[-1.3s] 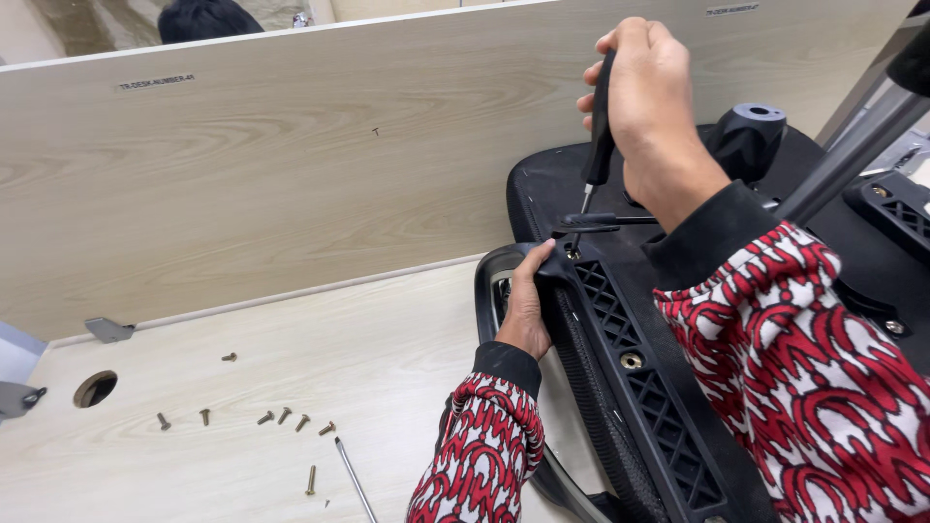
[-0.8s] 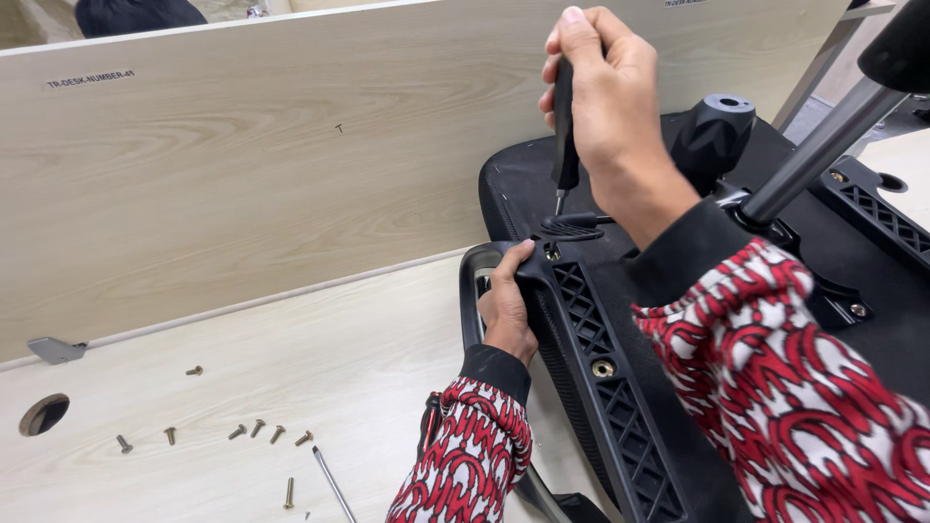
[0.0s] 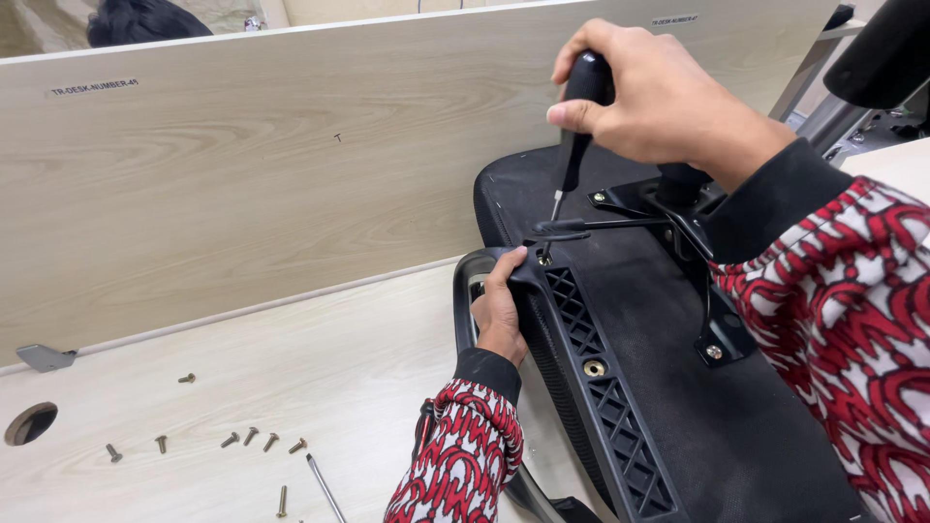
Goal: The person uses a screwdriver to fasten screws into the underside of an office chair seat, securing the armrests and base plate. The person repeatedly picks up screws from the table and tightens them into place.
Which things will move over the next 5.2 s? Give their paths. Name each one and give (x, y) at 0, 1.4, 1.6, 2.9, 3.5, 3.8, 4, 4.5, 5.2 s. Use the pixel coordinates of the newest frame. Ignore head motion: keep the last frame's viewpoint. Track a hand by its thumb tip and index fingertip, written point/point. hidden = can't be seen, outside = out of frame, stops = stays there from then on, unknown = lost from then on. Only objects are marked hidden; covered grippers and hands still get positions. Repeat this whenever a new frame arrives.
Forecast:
small black-handled Phillips screwdriver: (568, 169) (365, 493) (381, 499) hidden outside stops
large black-handled flathead screwdriver: (328, 494) outside outside outside (798, 378) (764, 298) (744, 254) (704, 199) (694, 171)
left hand: (521, 251)/(532, 272) outside outside (382, 398)/(390, 398) (513, 292)/(505, 300) (522, 264)/(524, 289) (527, 270)/(531, 286) (551, 276)/(546, 290) (551, 278)/(544, 286)
right hand: (563, 119)/(582, 90) outside outside (417, 502)/(423, 438) (731, 222)/(901, 156) (687, 190)/(790, 132) (678, 162)/(778, 89) (643, 117)/(724, 37) (657, 107)/(723, 23)

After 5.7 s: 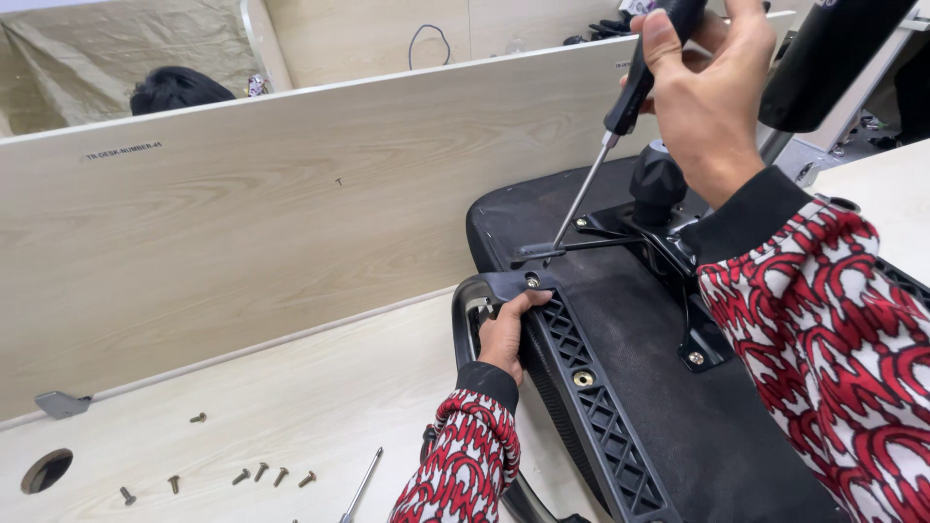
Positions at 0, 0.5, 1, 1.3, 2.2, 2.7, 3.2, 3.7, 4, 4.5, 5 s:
large black-handled flathead screwdriver: (615, 128) (589, 122) (591, 156) (700, 178) (840, 400) (677, 307) (564, 263) (566, 252) (574, 242) (590, 240) (588, 240)
left hand: (544, 296)/(540, 308) (541, 296)/(532, 303) (551, 297)/(509, 308) (552, 302)/(529, 315) (548, 301)/(477, 266) (517, 267)/(518, 250) (499, 265)/(498, 255) (505, 263)/(497, 255) (509, 263)/(499, 256) stops
right hand: (651, 12)/outside (602, 30)/outside (604, 75)/(626, 14) (724, 150)/(808, 78) outside (735, 267)/(872, 244) (584, 238)/(651, 201) (585, 219)/(651, 177) (594, 198)/(658, 160) (607, 187)/(672, 144) (619, 197)/(647, 156)

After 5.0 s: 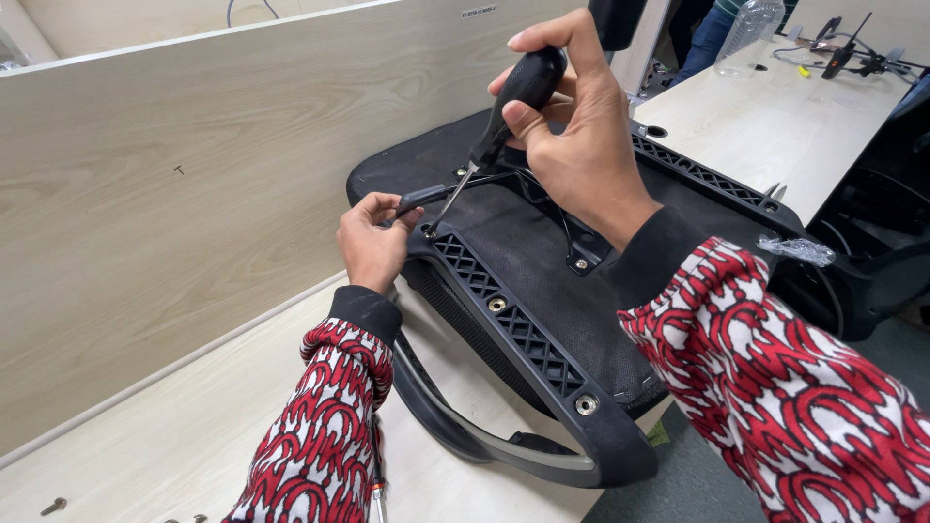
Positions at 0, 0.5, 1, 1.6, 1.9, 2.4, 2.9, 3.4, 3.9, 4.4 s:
large black-handled flathead screwdriver: (487, 150) (540, 145) (641, 333) (731, 498) (730, 456) (751, 395) (823, 392) (820, 393) (831, 369) (829, 320)
black office chair: (558, 240) (558, 240) (558, 240) (569, 234) (560, 228) (549, 224) (569, 235) (577, 236) (566, 245) (551, 254)
left hand: (417, 212)/(406, 208) (419, 225)/(396, 219) (413, 271)/(374, 246) (421, 270)/(376, 247) (424, 281)/(381, 269) (427, 304)/(379, 293) (471, 337)/(413, 327) (467, 342)/(425, 330) (481, 389)/(440, 381) (510, 429)/(458, 420)
right hand: (504, 103)/(522, 51) (576, 101)/(605, 66) unknown

